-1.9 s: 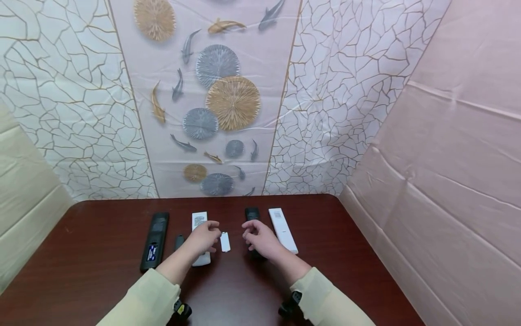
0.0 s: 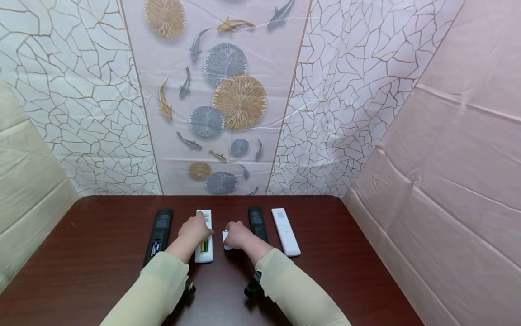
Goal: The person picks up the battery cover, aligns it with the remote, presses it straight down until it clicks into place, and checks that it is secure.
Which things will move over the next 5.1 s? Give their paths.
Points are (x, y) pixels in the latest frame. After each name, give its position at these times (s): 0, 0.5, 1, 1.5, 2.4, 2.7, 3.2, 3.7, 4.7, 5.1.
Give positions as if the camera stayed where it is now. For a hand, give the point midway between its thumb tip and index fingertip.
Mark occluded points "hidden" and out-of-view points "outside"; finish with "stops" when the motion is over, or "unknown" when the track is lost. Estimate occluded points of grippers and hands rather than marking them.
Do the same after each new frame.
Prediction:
white remote control: (204, 237) (205, 236) (207, 235) (210, 232) (217, 229) (220, 229) (219, 229) (221, 229) stops
left hand: (212, 224) (210, 221) (207, 219) (210, 213) (218, 209) (220, 209) (221, 209) stops
right hand: (231, 236) (232, 235) (232, 233) (236, 229) (241, 227) (236, 226) (230, 228) (230, 230) (231, 230) (236, 221)

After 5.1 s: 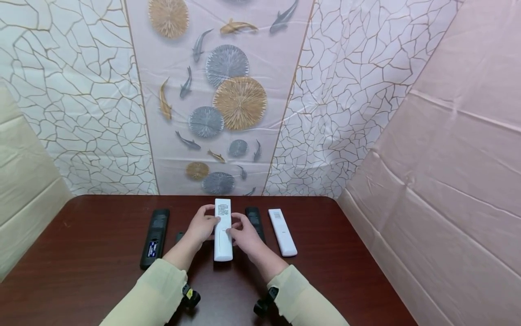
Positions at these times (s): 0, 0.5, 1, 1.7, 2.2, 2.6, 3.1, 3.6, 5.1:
left hand: (223, 210) (222, 208) (223, 207) (224, 209) (226, 213) (227, 216) (227, 219) (227, 221) (195, 219)
right hand: (234, 221) (235, 219) (236, 217) (238, 220) (247, 221) (249, 222) (249, 223) (247, 224) (218, 226)

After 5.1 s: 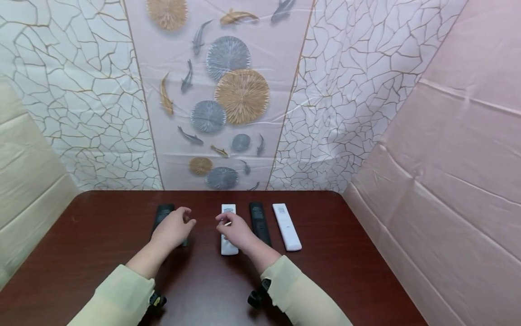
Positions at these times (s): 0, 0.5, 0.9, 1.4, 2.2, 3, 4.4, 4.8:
black remote control: (160, 221) (160, 221) (160, 221) (159, 231) (164, 228) (163, 230) (193, 225) (196, 227)
black battery cover: (184, 243) (184, 243) (184, 243) (180, 235) (184, 233) (183, 237) (204, 231) (197, 234)
left hand: (199, 215) (177, 221) (171, 224) (171, 224) (170, 215) (165, 215) (191, 206) (195, 206)
right hand: (222, 222) (198, 233) (194, 231) (189, 232) (190, 233) (192, 228) (209, 220) (203, 223)

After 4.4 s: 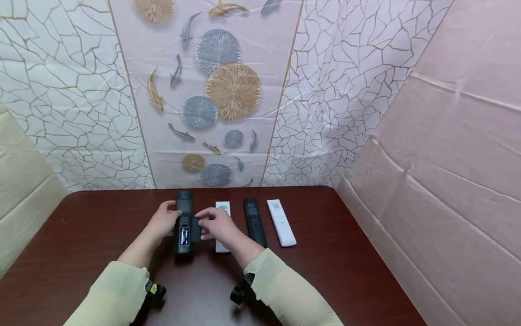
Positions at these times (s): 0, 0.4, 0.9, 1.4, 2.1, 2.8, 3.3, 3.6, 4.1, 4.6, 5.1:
black battery cover: (195, 230) (189, 233) (189, 234) (189, 235) (190, 233) (191, 231) (190, 234) (188, 239) stops
left hand: (184, 204) (188, 204) (189, 203) (189, 203) (189, 201) (189, 198) (189, 201) (190, 208) (192, 214) stops
right hand: (202, 218) (196, 221) (197, 223) (198, 222) (202, 213) (202, 210) (205, 213) (217, 218) (228, 223) (231, 225) (238, 225)

